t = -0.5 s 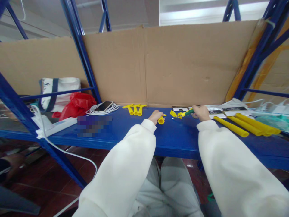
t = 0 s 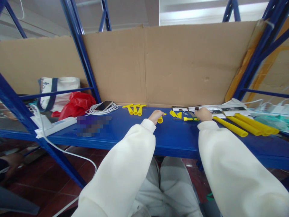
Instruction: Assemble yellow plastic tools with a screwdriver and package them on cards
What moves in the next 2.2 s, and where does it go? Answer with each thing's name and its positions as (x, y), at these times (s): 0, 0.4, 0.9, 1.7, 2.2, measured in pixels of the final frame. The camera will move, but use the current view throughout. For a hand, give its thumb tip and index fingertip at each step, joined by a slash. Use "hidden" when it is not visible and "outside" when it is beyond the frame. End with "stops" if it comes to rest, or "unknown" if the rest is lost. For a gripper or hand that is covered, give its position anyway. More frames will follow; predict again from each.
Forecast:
black and white packaging card: (182, 109) (182, 109) (179, 108) (177, 105) (176, 103)
left hand: (163, 115)/(164, 112) (163, 116)/(167, 113) (166, 120)/(169, 119) stops
right hand: (195, 112)/(196, 112) (188, 113)/(186, 112) (179, 111)/(180, 109) (175, 109)/(175, 104) (177, 107)/(176, 104)

